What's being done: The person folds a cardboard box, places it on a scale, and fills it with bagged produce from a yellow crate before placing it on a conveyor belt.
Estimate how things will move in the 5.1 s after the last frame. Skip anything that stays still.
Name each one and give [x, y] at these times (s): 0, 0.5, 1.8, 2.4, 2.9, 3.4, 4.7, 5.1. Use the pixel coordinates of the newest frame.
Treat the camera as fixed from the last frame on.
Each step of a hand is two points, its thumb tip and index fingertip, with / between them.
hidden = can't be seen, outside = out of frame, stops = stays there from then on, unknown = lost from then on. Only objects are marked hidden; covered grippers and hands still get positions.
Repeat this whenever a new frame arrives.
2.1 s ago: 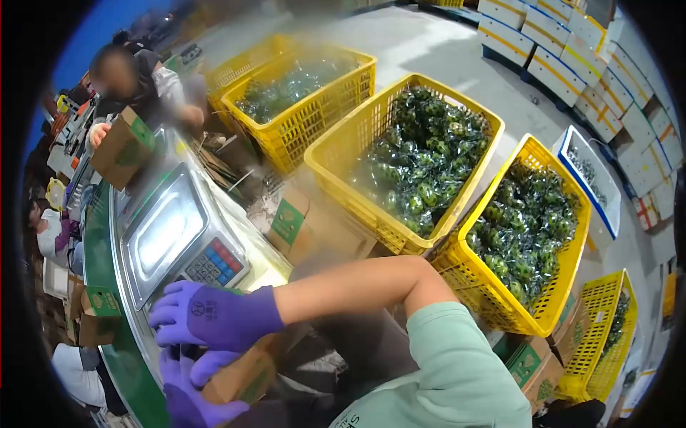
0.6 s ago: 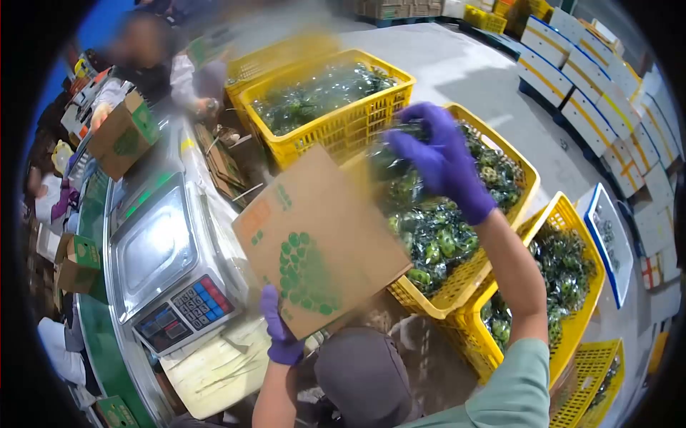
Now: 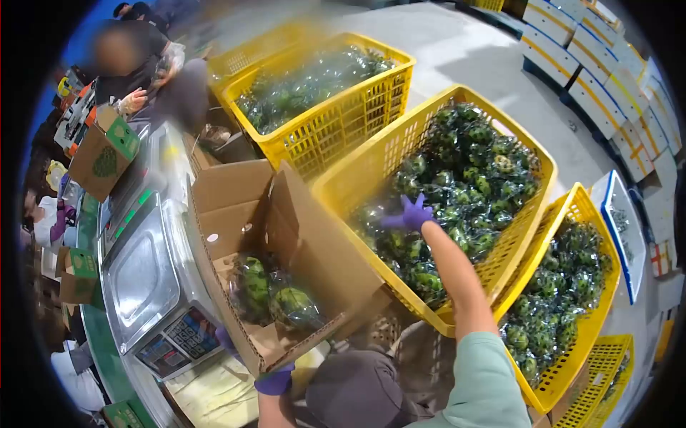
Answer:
brown cardboard box with green print: [281, 262] [287, 266] [282, 271] [293, 263] [73, 313] [91, 301] stops
bagged green fruit: hidden [436, 166] [258, 279] hidden hidden hidden hidden hidden
bagged green fruit: hidden hidden [379, 220] [287, 209] hidden hidden hidden hidden
left hand: [247, 338]/[256, 334] [254, 334]/[233, 316] [239, 351]/[248, 341] [218, 345]/[248, 311] [137, 381]/[100, 350] [125, 370]/[118, 348] [104, 392]/[100, 377] [100, 375]/[100, 363]
right hand: [381, 218]/[404, 190] [422, 179]/[419, 154] [392, 245]/[397, 220] [391, 331]/[337, 181] unknown

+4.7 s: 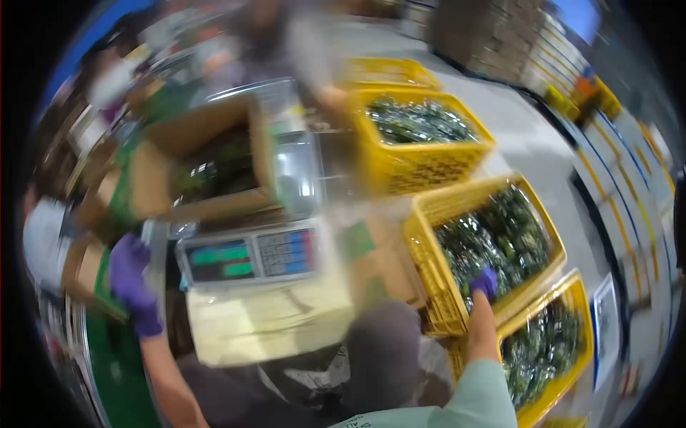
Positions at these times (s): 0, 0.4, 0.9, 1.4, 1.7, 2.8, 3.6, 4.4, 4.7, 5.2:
brown cardboard box with green print: [204, 160] [204, 160] [204, 160] [204, 160] [204, 160] [204, 160] [209, 157] [185, 353] [197, 340] [213, 343]
bagged green fruit: hidden hidden [469, 262] [214, 41] [175, 181] [175, 181] [181, 166] [161, 366] [179, 365] [203, 363]
left hand: [124, 251]/[129, 236] [126, 235]/[132, 225] [123, 237]/[130, 228] [161, 231]/[146, 197] [158, 233]/[139, 197] [109, 254]/[87, 227] [154, 163]/[172, 157] [161, 356]/[162, 335] [188, 367]/[182, 339] [195, 345]/[190, 328]
right hand: [471, 281]/[482, 272] [467, 282]/[487, 280] [466, 261]/[477, 255] [219, 110]/[218, 38] [173, 160]/[176, 137] [139, 174]/[165, 117] [245, 209]/[255, 193] [201, 387]/[203, 360] [194, 361]/[174, 331] [229, 364]/[225, 354]

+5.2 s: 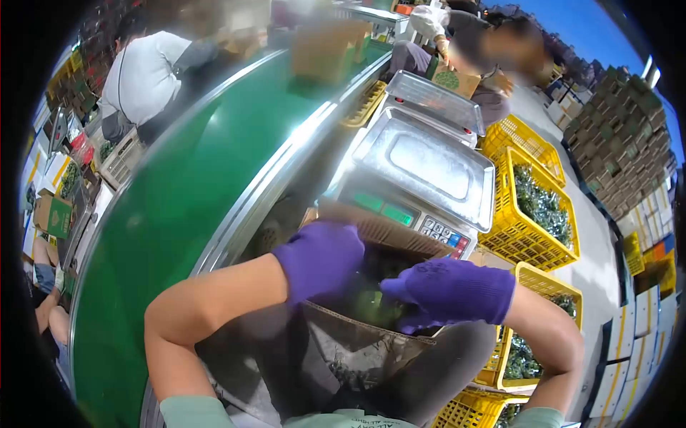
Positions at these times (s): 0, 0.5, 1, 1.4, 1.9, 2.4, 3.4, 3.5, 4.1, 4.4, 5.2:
brown cardboard box with green print: [375, 284] [376, 280] [373, 294] [355, 304] [371, 304] [373, 325] [308, 73] stops
bagged green fruit: [372, 300] [386, 305] hidden hidden hidden hidden hidden hidden hidden hidden hidden
left hand: [339, 274]/[348, 256] [343, 270]/[347, 248] [400, 262]/[418, 212] [390, 304]/[370, 266] [387, 279]/[389, 204] [381, 303]/[388, 246] [296, 243]/[248, 142] [355, 257]/[333, 173] [447, 287]/[470, 252] [440, 285]/[464, 248] [432, 283]/[450, 243]
right hand: [400, 311]/[394, 301] [425, 286]/[429, 270] [395, 303]/[385, 272] [395, 308]/[399, 292] [386, 303]/[400, 251] [406, 357]/[420, 333] [252, 145]/[272, 125] [425, 154]/[423, 137] [471, 307]/[499, 284] [494, 300]/[509, 289] [495, 308]/[503, 302]

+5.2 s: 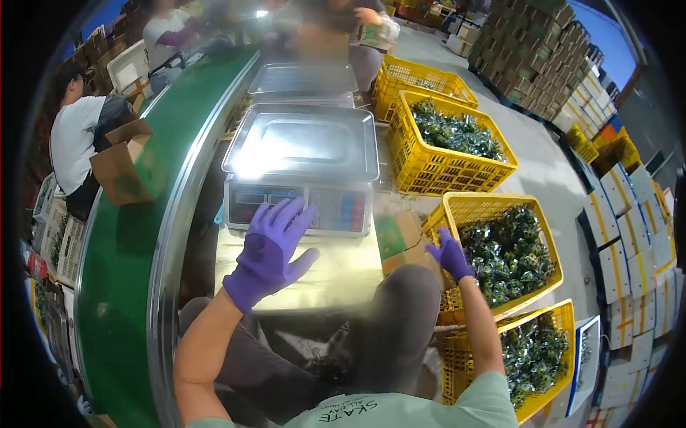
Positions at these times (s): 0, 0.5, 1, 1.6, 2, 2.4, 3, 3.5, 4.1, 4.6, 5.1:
brown cardboard box with green print: [405, 244] [402, 242] [471, 184] [361, 290] [337, 317] [328, 295] [350, 282] [342, 303] [426, 166] [450, 203] [435, 205]
left hand: [313, 253]/[311, 209] [317, 255]/[318, 211] [317, 236]/[309, 189] [303, 366]/[309, 331] [265, 320]/[278, 258] [254, 264]/[272, 217] [349, 314]/[344, 202] [329, 343]/[356, 262] [419, 159]/[428, 163] [439, 184]/[442, 187] [415, 186]/[420, 190]
right hand: [432, 248]/[439, 238] [412, 270]/[414, 266] [508, 228]/[505, 218] [441, 229]/[462, 195] [414, 286]/[436, 191] [389, 272]/[424, 266] [370, 311]/[384, 291] [361, 300]/[357, 242] [492, 251]/[510, 249] [481, 262]/[494, 257] [464, 272]/[479, 266]

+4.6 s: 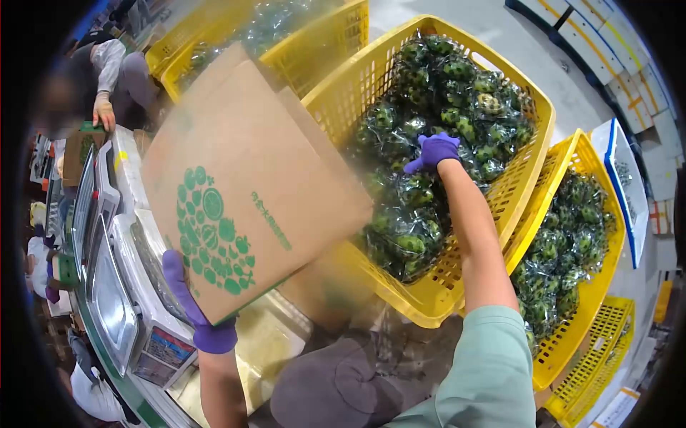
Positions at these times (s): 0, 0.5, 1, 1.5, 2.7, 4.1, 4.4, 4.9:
brown cardboard box with green print: [252, 187] [235, 216] [229, 216] [229, 223] [213, 224] [239, 224] [244, 233] [223, 235]
pair of bagged green fruits: hidden hidden hidden [382, 189] [195, 247] [215, 238] [219, 246] hidden
bunch of bagged green fruits: hidden hidden hidden hidden [362, 213] [212, 268] [214, 275] [203, 276]
bagged green fruit: hidden hidden hidden hidden hidden hidden [412, 167] [413, 152]
left hand: [164, 259]/[188, 227] [155, 293]/[178, 261] [156, 296]/[177, 265] [159, 299]/[181, 265] [194, 328]/[204, 306] [210, 318]/[220, 302] [204, 319]/[215, 304] [170, 323]/[183, 297]
right hand: [408, 173]/[426, 143] [392, 209]/[412, 175] [373, 201]/[384, 157] [386, 182]/[384, 169] [372, 237]/[366, 189] [395, 208]/[400, 169] [403, 196]/[404, 168] [410, 150]/[420, 143]

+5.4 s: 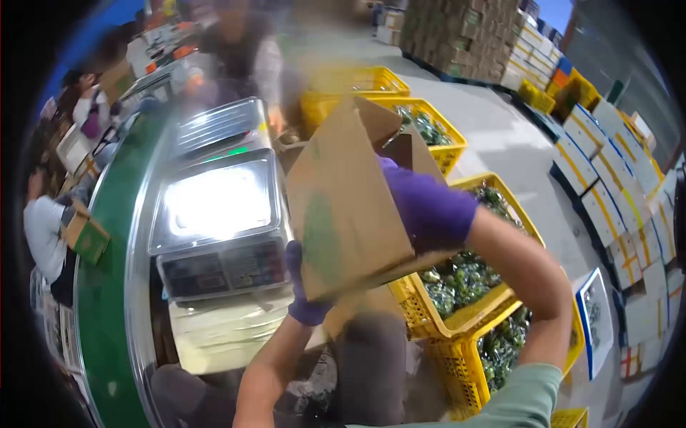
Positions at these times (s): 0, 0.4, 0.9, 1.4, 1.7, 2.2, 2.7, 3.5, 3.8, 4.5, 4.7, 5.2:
brown cardboard box with green print: [359, 203] [162, 168] [171, 189] stops
bagged green fruit: [400, 237] [312, 225] [171, 203] [171, 203] [171, 203] [171, 203] hidden hidden hidden hidden hidden hidden
bagged green fruit: hidden hidden hidden hidden hidden [427, 188] [167, 186] stops
bagged green fruit: hidden hidden hidden hidden hidden hidden hidden hidden [423, 245] [148, 169] [155, 184] [155, 184]
bagged green fruit: hidden hidden hidden hidden hidden hidden hidden hidden [434, 265] [211, 154] [240, 155] [272, 321]
left hand: [286, 245]/[323, 228] [193, 238]/[182, 203] [172, 282]/[182, 261] [259, 368]/[264, 370] [257, 360]/[266, 360] [245, 380]/[260, 371] [241, 381]/[257, 373] [258, 375]/[272, 368] [252, 379]/[268, 371] [239, 393]/[258, 386] [235, 395]/[253, 382] [247, 395]/[262, 369]
right hand: [363, 190]/[355, 161] [139, 163]/[157, 140] [331, 177]/[331, 141] [426, 290]/[435, 287] [431, 293]/[437, 294] [421, 194]/[421, 173] [343, 168]/[336, 153] [429, 288]/[438, 290] [438, 254]/[443, 255] [173, 140]/[195, 112] [198, 142]/[238, 110] [241, 290]/[271, 277]

